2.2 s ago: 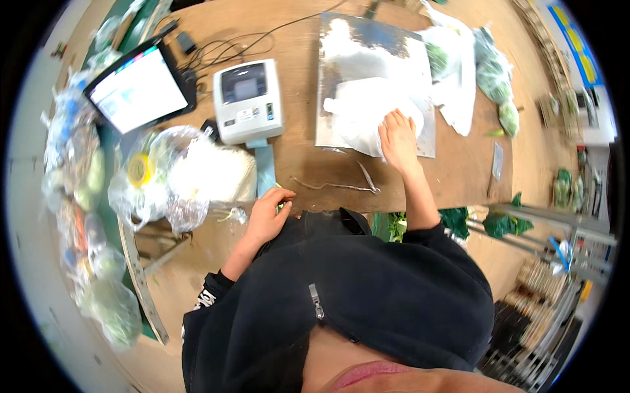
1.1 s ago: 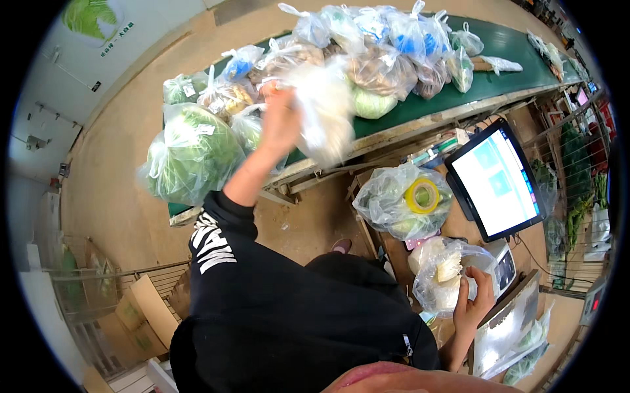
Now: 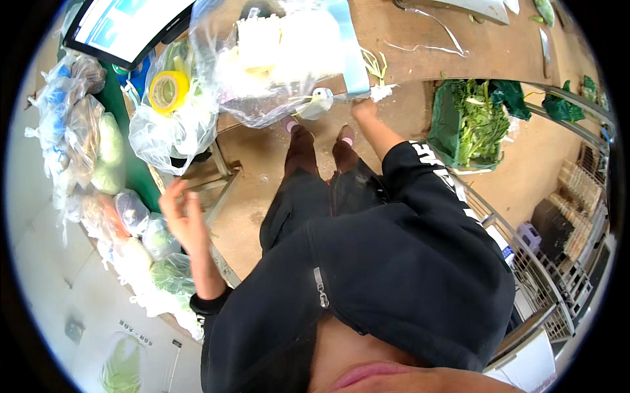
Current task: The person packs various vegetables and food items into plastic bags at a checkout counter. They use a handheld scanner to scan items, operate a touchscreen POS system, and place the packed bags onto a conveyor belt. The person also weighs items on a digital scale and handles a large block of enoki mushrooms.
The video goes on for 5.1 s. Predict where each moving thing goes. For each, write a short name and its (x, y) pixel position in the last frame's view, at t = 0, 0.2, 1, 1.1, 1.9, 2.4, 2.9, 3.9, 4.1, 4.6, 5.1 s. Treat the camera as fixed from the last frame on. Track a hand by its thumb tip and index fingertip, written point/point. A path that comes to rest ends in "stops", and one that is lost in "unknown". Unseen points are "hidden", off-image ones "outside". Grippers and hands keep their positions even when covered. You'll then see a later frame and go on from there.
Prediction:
translucent white plastic bag: hidden (307, 108) (364, 142) (357, 140) (177, 148) (169, 131) (218, 168) outside hidden outside outside
bunch of enoki mushrooms: hidden hidden hidden hidden (259, 61) (259, 61) (308, 35) (503, 34) outside outside outside
left hand: (191, 197)/(183, 185) (273, 191)/(272, 179) (370, 171)/(367, 157) (358, 173)/(356, 160) (138, 212)/(138, 203) (155, 209)/(144, 201) (206, 226)/(205, 216) (537, 32)/outside outside outside outside
right hand: (345, 104)/(356, 100) (312, 108)/(322, 103) (371, 180)/(398, 165) (365, 184)/(394, 166) (220, 46)/(206, 39) (159, 79)/(148, 69) (337, 72)/(328, 65) outside unknown

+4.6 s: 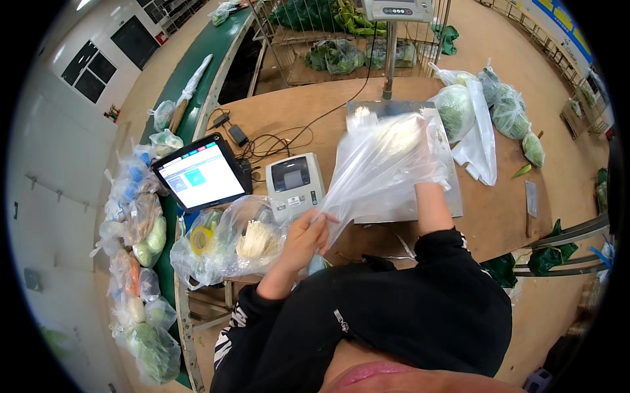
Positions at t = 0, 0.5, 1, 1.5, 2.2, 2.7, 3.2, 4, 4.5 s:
translucent white plastic bag: (384, 162) (402, 168) (381, 170) (381, 170) (392, 172) (383, 178) stops
bunch of enoki mushrooms: (399, 136) (405, 151) (397, 159) (397, 159) (397, 159) (397, 159) hidden hidden hidden
bunch of enoki mushrooms: (256, 241) (256, 241) (261, 242) (261, 216) (416, 181) (394, 185) stops
large block of enoki mushrooms: (256, 252) (256, 252) (256, 252) (256, 252) (256, 252) (256, 252) (273, 246) (265, 250) (325, 231)
large clear bag of enoki bunches: (251, 236) (251, 236) (267, 249) (260, 243) (261, 244) (261, 244) (264, 244) (259, 254) (259, 238)
left hand: (323, 216)/(336, 221) (308, 215)/(292, 187) (229, 268)/(224, 263) (226, 261)/(208, 254) (375, 219)/(376, 217) (345, 244)/(349, 225) (253, 295)/(255, 294) (227, 287)/(224, 279) (239, 273)/(224, 253)
right hand: (412, 124)/(402, 117) (415, 162)/(422, 154) (263, 250)/(256, 250) (272, 219)/(262, 190) (430, 158)/(418, 165) (422, 155)/(425, 143) (264, 267)/(267, 265) (260, 256)/(247, 247) (350, 221)/(328, 198)

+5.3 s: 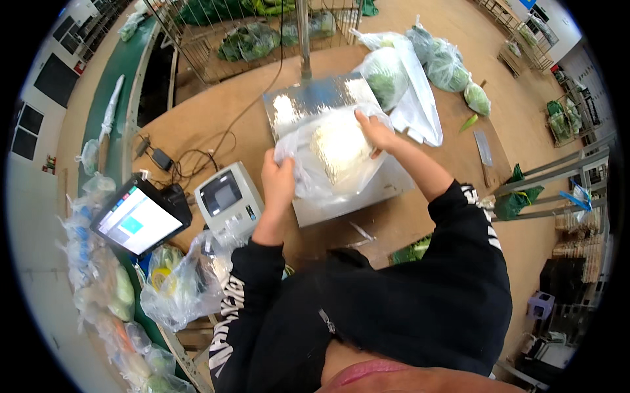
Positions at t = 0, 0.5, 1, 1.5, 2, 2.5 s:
translucent white plastic bag: (333, 157) (333, 153) (336, 148) (334, 148) (355, 155) (360, 160)
left hand: (288, 158)/(284, 153) (334, 186)/(285, 165) (290, 242)/(283, 229) (321, 192)/(294, 172) (328, 186)/(332, 178) (372, 132)/(375, 131)
right hand: (355, 113)/(367, 124) (365, 128)/(377, 114) outside (339, 50)/(347, 52) (393, 143)/(400, 138) (372, 120)/(356, 127)

